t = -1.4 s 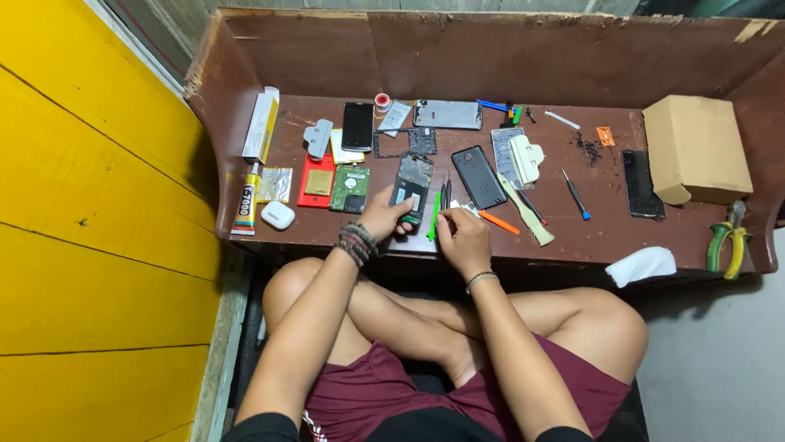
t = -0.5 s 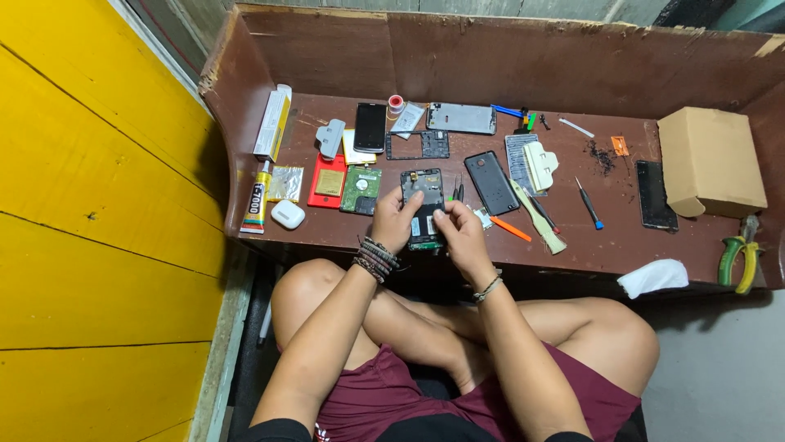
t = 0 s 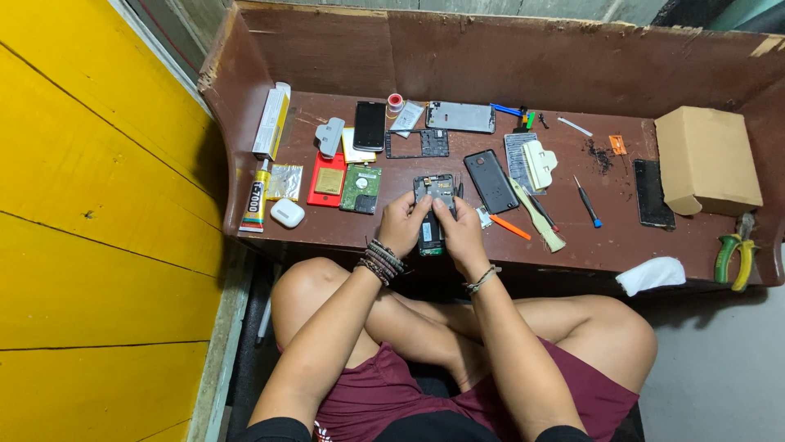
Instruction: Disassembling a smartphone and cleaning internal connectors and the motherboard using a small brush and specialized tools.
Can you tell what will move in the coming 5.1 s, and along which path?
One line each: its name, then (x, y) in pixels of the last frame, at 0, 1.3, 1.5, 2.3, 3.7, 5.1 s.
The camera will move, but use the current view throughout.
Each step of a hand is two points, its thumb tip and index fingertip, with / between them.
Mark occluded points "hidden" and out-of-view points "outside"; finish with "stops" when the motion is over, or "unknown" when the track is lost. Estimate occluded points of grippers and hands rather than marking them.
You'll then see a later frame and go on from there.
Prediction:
opened black smartphone body: (434, 212) (425, 203) (426, 200) (420, 194) (417, 184) (428, 186)
orange plastic pry tool: (510, 227) (507, 231) (500, 222) (418, 189) (405, 195) (416, 189)
left hand: (430, 197)/(434, 211) (424, 201)/(418, 184) (423, 199)/(419, 180) (401, 189)/(410, 167) (389, 183)/(414, 165) (407, 191)/(417, 173)
right hand: (437, 201)/(433, 213) (505, 237)/(511, 233) (495, 225)/(500, 223) (423, 193)/(416, 179) (403, 217)/(404, 181) (410, 210)/(416, 175)

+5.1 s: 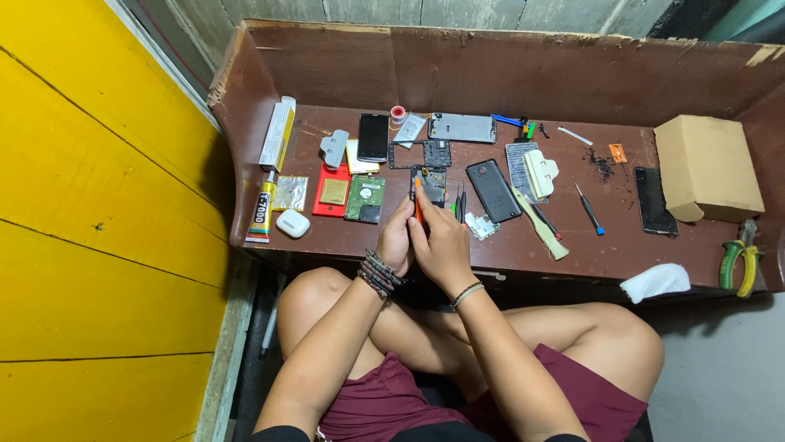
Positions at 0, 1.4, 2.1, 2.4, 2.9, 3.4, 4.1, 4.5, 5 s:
orange plastic pry tool: (418, 200) (416, 200) (416, 199) (416, 200) (413, 207) (409, 214) (410, 216) (412, 215) (415, 209)
left hand: (408, 202)/(418, 184) (400, 198)/(408, 178) (401, 199)/(413, 178) (399, 204)/(409, 187) (400, 197)/(416, 183) (375, 193)/(416, 182) (374, 191)/(417, 180) (375, 194)/(419, 184) (380, 195)/(423, 184)
right hand: (411, 221)/(417, 186) (410, 223)/(414, 187) (411, 221)/(414, 186) (414, 221)/(417, 186) (409, 229)/(411, 195) (407, 234)/(406, 202) (407, 238)/(408, 204) (411, 237)/(409, 203) (413, 230)/(411, 195)

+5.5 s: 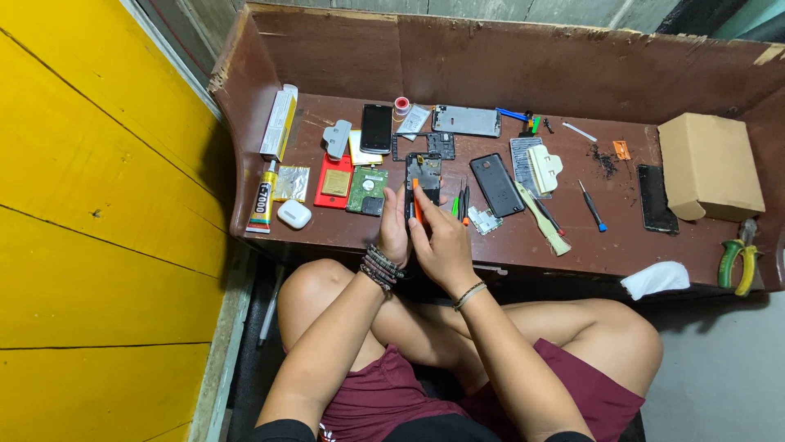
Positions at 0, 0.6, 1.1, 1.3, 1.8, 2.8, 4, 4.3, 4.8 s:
opened black smartphone body: (424, 190) (428, 189) (428, 189) (428, 190) (425, 190) (430, 200) (437, 202) stops
orange plastic pry tool: (418, 200) (419, 196) (418, 197) (418, 198) (419, 200) (437, 196) (453, 198) (460, 197) (463, 199)
left hand: (380, 184)/(422, 171) (383, 188)/(420, 171) (387, 187)/(420, 169) (390, 188)/(421, 168) (390, 188)/(422, 165) (400, 196)/(430, 173) (411, 198)/(438, 177) (418, 199)/(445, 181) (411, 196)/(443, 182)
right hand: (414, 222)/(416, 186) (414, 218)/(415, 183) (416, 219)/(417, 183) (415, 219)/(417, 184) (419, 221)/(417, 186) (448, 206)/(431, 194) (449, 202)/(441, 193) (457, 202)/(450, 195) (458, 206)/(450, 197)

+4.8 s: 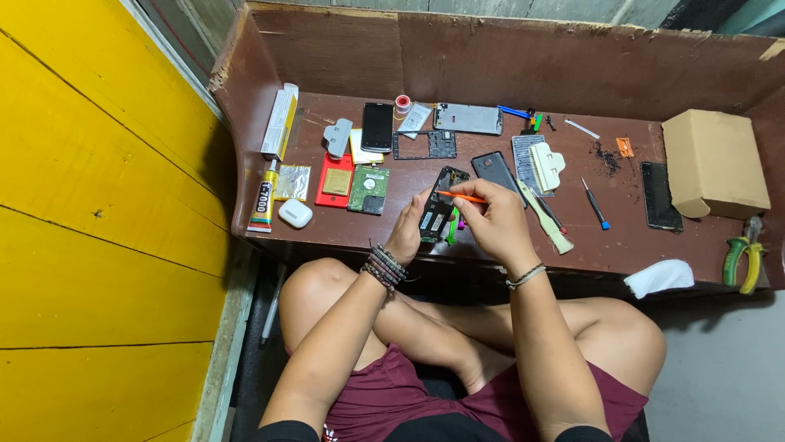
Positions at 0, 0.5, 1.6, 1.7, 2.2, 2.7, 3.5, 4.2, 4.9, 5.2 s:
opened black smartphone body: (442, 204) (440, 203) (442, 206) (439, 205) (439, 204) (438, 203) (432, 200) (417, 191) stops
orange plastic pry tool: (464, 196) (459, 195) (462, 189) (468, 184) (455, 192) (452, 190) (438, 187) (471, 235) (441, 218) (439, 222)
left hand: (412, 194)/(444, 180) (411, 192)/(445, 177) (415, 196)/(449, 182) (407, 192)/(448, 180) (395, 188)/(440, 176) (393, 187)/(437, 174) (394, 187)/(427, 173) (386, 178)/(413, 168) (382, 177)/(389, 171) (384, 171)/(396, 165)
right hand: (459, 204)/(451, 195) (453, 198)/(446, 185) (458, 194)/(451, 184) (464, 188)/(459, 177) (450, 194)/(445, 185) (450, 192)/(444, 181) (436, 201)/(431, 181) (468, 242)/(468, 234) (439, 228)/(449, 213) (461, 218)/(469, 211)

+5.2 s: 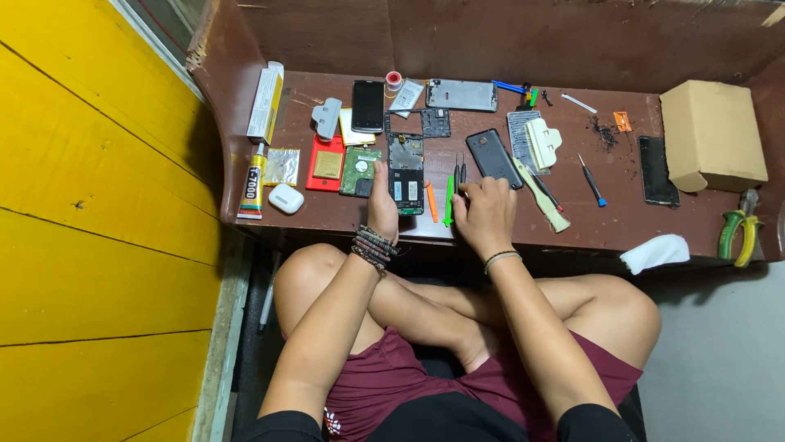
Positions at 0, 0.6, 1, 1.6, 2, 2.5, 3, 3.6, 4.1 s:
opened black smartphone body: (406, 174) (408, 174) (408, 175) (411, 170) (417, 176) (425, 190) (428, 189) stops
black precision screwdriver with purple cap: (457, 180) (452, 179) (450, 178) (459, 160) (481, 161) (457, 170) (467, 166) (475, 174) (469, 178)
left hand: (373, 151)/(386, 144) (374, 160)/(385, 156) (375, 152)/(389, 145) (384, 149)/(396, 141) (395, 168)/(414, 147) (403, 177)/(426, 156) (407, 178)/(429, 157) (412, 181)/(432, 159) (408, 185)/(425, 163)
right hand: (454, 198)/(462, 191) (445, 192)/(460, 199) (449, 195)/(460, 202) (459, 184)/(463, 191) (491, 171)/(497, 161) (461, 171)/(457, 167) (459, 167)/(458, 160) (461, 170)/(457, 162) (451, 172)/(449, 164)

